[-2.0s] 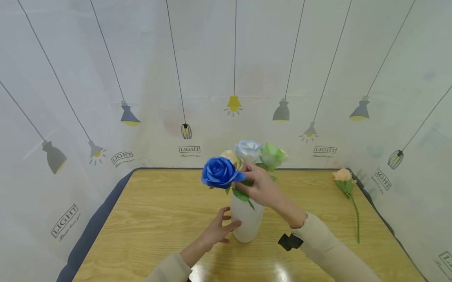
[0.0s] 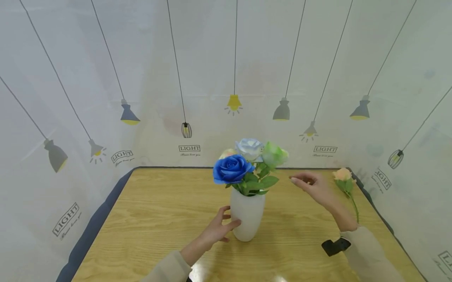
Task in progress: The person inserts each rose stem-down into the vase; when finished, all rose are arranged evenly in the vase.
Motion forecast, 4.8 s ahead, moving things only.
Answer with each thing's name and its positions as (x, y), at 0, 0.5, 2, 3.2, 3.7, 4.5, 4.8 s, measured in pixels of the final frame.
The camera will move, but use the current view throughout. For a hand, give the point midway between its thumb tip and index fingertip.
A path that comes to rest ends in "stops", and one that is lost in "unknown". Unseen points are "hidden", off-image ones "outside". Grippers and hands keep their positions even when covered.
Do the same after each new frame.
peach rose: (347, 189) (347, 189) (347, 189) (348, 195) (346, 174) (328, 141) (323, 136)
right hand: (290, 177) (320, 187) (350, 221) (335, 213) (328, 200) (304, 183) (296, 180)

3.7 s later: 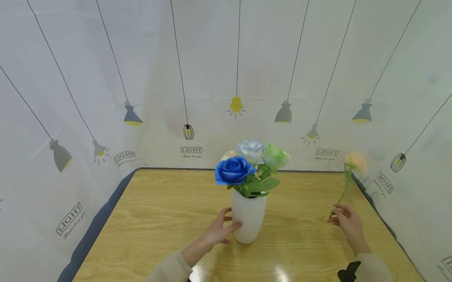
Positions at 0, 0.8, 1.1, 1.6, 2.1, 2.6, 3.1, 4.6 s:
peach rose: (348, 177) (329, 143) (325, 138) (299, 126) (270, 131) (267, 140) (270, 143) (263, 146)
right hand: (329, 203) (306, 186) (297, 183) (275, 178) (262, 182) (261, 186) stops

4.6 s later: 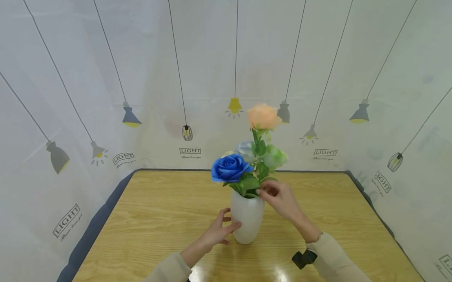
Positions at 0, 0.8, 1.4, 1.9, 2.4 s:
peach rose: (260, 146) (261, 154) (262, 153) (263, 154) (263, 163)
right hand: (257, 188) (258, 183) (260, 161) (259, 161) (260, 173)

